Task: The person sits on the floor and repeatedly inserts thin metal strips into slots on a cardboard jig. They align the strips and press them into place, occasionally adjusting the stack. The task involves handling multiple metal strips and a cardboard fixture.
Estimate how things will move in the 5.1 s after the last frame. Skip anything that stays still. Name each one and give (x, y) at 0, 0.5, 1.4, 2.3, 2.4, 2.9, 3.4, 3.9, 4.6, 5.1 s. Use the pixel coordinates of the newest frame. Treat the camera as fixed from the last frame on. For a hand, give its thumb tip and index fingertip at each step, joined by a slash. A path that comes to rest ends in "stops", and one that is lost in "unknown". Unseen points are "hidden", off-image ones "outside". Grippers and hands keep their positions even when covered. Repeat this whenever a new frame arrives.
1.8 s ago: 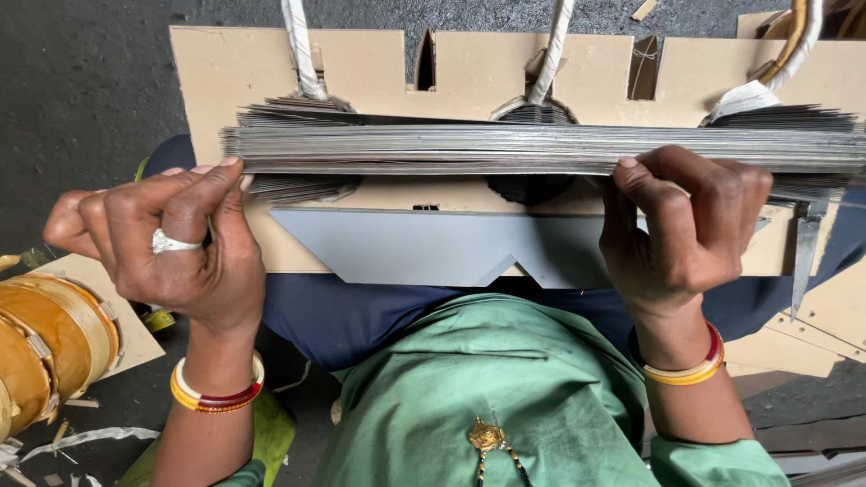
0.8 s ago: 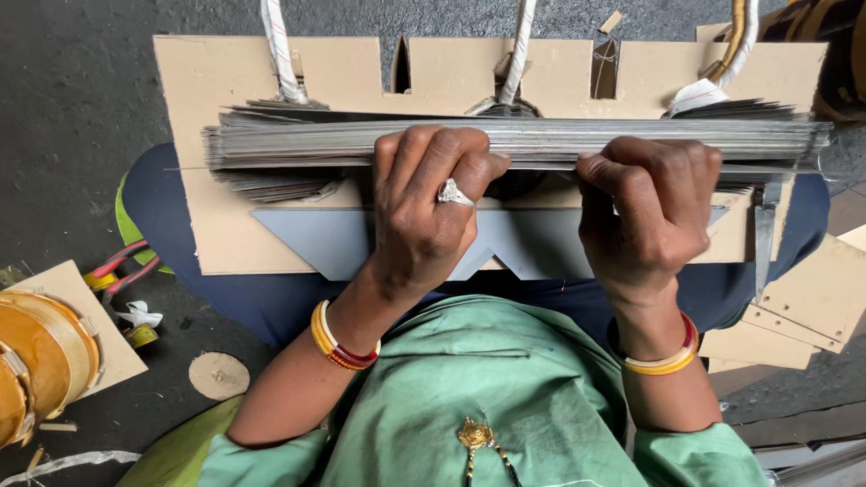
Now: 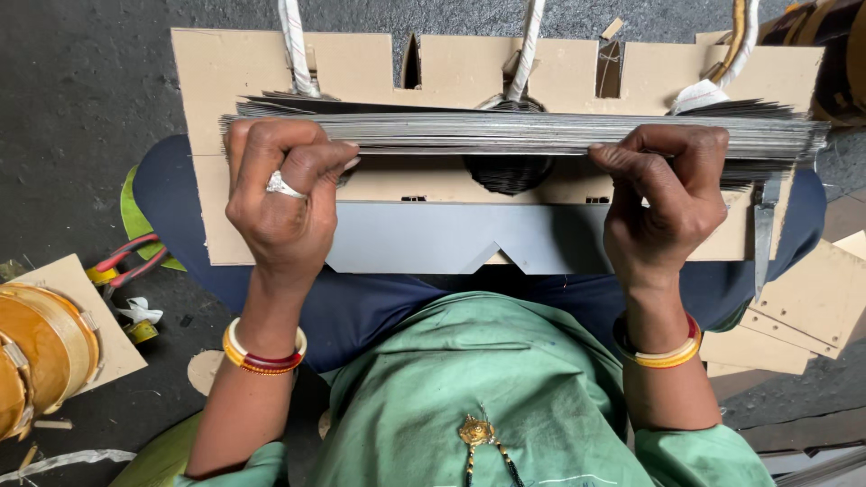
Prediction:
thin notched gray metal strip: (497, 225) (497, 225) (498, 227) (503, 246) (518, 240) (584, 178) (591, 179) (534, 170) (517, 159) (521, 161)
left hand: (346, 145)/(343, 152) (374, 145)/(380, 155) (468, 251)/(465, 194) (449, 249)/(467, 230) (460, 246)/(484, 225) (539, 177)/(578, 157) (562, 179)/(597, 152) (505, 151)/(509, 155) (408, 149)/(418, 160) (402, 152)/(406, 169)
right hand: (610, 151)/(608, 150) (618, 149)/(625, 164) (525, 259)/(552, 197) (641, 261)/(636, 234) (715, 250)/(704, 235) (860, 175)/(843, 171) outside/(852, 155) (783, 185)/(788, 170) (705, 168)/(715, 167) (692, 164)/(704, 167)

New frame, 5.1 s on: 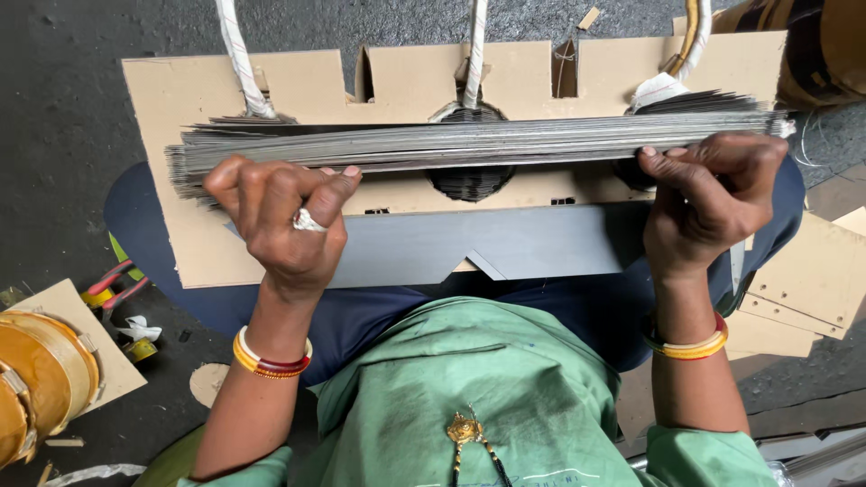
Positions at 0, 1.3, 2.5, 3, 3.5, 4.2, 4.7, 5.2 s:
thin notched gray metal strip: (471, 231) (478, 235) (440, 170) (454, 171) (458, 165) (459, 169) hidden hidden
left hand: (350, 166)/(352, 183) (454, 276)/(434, 231) (159, 193)/(149, 207) (304, 186)/(292, 188) (334, 167)/(320, 184) (348, 174)/(350, 185) (403, 204)/(379, 194) (450, 281)/(429, 211)
right hand: (641, 159)/(652, 161) (498, 277)/(534, 218) (548, 178)/(554, 166) (548, 162)/(563, 168) (570, 151)/(571, 155) (572, 153)/(573, 158) (528, 210)/(541, 187) (486, 278)/(506, 206)

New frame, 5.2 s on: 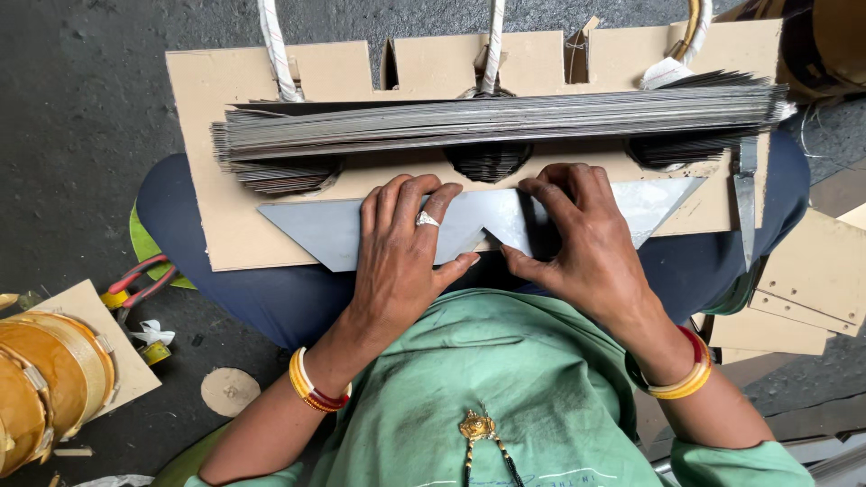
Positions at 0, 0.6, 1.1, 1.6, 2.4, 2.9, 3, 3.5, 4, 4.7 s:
thin notched gray metal strip: (484, 212) (514, 223) (554, 160) (544, 156) (563, 159) (561, 162) (561, 161) (562, 162) (563, 161) (584, 170)
left hand: (473, 261)/(454, 190) (461, 242)/(477, 224) (513, 161)/(540, 135) (497, 163)/(537, 128) (506, 169)/(550, 142) (468, 191)/(520, 150) (470, 190)/(526, 152) (479, 172)/(543, 133) (486, 165)/(551, 127) (522, 171)/(580, 147)
right hand: (509, 256)/(528, 184) (687, 211)/(674, 204) (821, 129)/(806, 131) (827, 131)/(813, 128) (827, 125)/(831, 108) (766, 165)/(808, 138) (744, 155)/(788, 131) (740, 153)/(778, 134) (739, 153)/(774, 138) (734, 152)/(773, 147)

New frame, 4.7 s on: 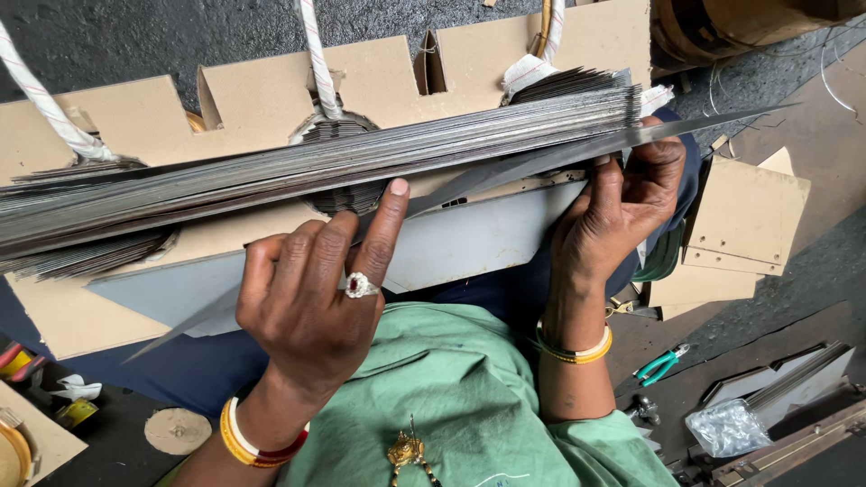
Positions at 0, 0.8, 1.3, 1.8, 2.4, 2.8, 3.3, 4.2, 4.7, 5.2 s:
thin notched gray metal strip: (440, 193) (356, 185) (338, 183) (312, 182) (307, 185) (323, 180) hidden hidden hidden hidden
left hand: (351, 218)/(400, 189) (280, 205)/(268, 196) (266, 197)/(252, 198) (169, 203)/(170, 227) (163, 209)/(173, 228) (171, 223)/(182, 227) (170, 231)/(153, 231) (140, 197)/(120, 193) (330, 286)/(281, 238) (352, 297)/(308, 234)
right hand: (601, 149)/(636, 141) (676, 119)/(680, 115) (669, 110)/(665, 101) (486, 146)/(419, 125) (464, 134)/(380, 151) (459, 144)/(378, 149) (446, 145)/(348, 156) (428, 157)/(349, 158) (389, 282)/(371, 212) (388, 284)/(381, 219)

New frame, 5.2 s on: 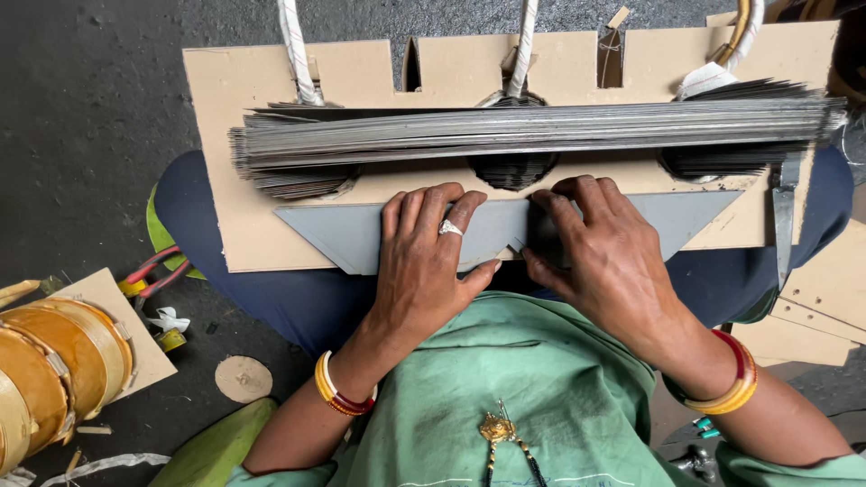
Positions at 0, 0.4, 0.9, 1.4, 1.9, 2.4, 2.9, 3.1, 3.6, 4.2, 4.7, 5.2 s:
thin notched gray metal strip: (509, 223) (510, 224) (534, 252) (446, 210) (451, 158) (450, 152) (452, 170) (487, 157) (465, 167) (457, 155) (467, 170) (466, 179)
left hand: (494, 265)/(477, 197) (498, 265)/(478, 194) (488, 261)/(500, 238) (226, 195)/(218, 202) (185, 162)/(180, 173) (189, 172)/(176, 171) (187, 166)/(176, 169) (184, 178)/(121, 177) (269, 178)/(237, 171) (270, 185)/(249, 187) (268, 190)/(250, 194) (268, 196)/(250, 202)
right hand: (532, 259)/(543, 196) (526, 264)/(542, 193) (567, 258)/(597, 223) (599, 225)/(581, 212) (584, 181)/(571, 164) (590, 177)/(574, 157) (597, 194)/(587, 180) (629, 207)/(622, 189) (599, 214)/(592, 197) (580, 195)/(570, 181) (586, 183)/(575, 172) (583, 178)/(580, 168)

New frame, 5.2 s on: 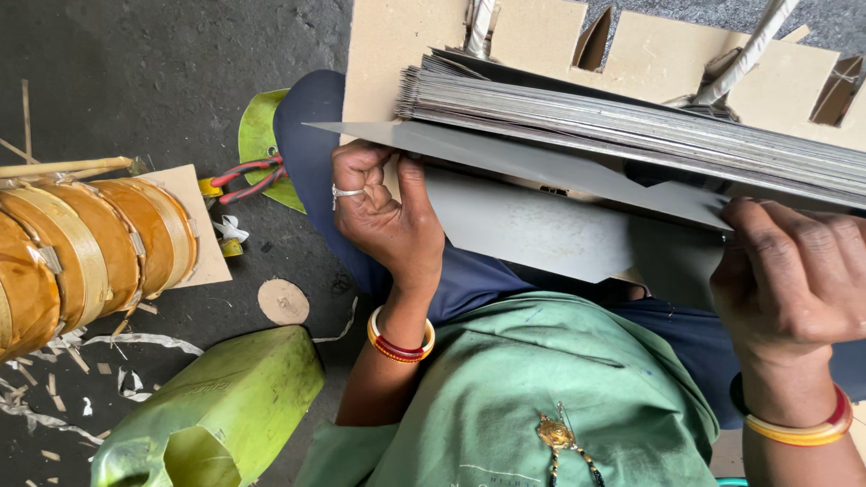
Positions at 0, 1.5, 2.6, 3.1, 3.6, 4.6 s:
thin notched gray metal strip: (629, 188) (692, 178) (687, 172) (683, 173) hidden hidden
left hand: (409, 148)/(392, 150) (610, 166)/(617, 139) (563, 137)/(574, 152) (556, 150)/(562, 165) (611, 267)/(623, 202) (575, 298)/(617, 204)
right hand: (761, 222)/(765, 210) (823, 221)/(840, 211) (830, 217)/(832, 215) (825, 198)/(826, 202) (667, 290)/(735, 225) (647, 301)/(705, 228)

